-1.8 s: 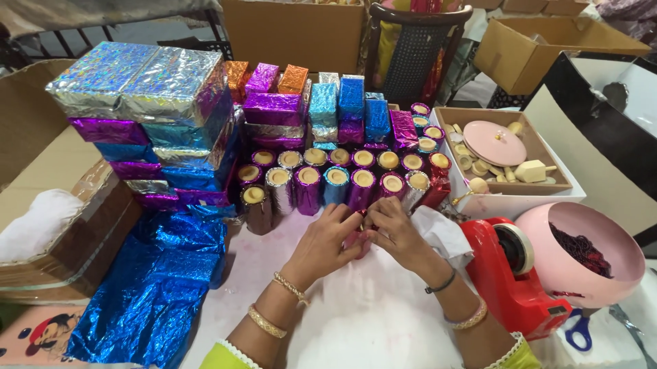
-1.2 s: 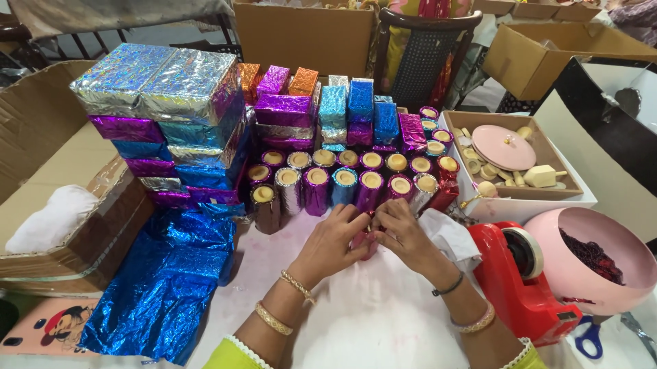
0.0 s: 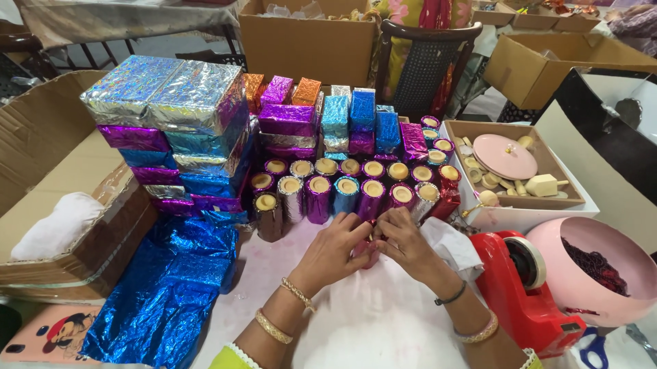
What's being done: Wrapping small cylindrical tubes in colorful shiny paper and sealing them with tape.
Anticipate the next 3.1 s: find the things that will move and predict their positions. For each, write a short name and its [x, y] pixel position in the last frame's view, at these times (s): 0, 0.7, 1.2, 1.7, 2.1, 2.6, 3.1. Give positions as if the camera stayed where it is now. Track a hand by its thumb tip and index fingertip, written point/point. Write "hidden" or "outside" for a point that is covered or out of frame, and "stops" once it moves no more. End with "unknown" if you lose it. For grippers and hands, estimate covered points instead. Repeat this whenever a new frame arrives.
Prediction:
right hand: [371, 246]/[381, 238] [371, 247]/[381, 238] [370, 246]/[380, 237] [371, 245]/[380, 238] [371, 245]/[380, 237] [382, 234]/[382, 229] [381, 230]/[385, 230]

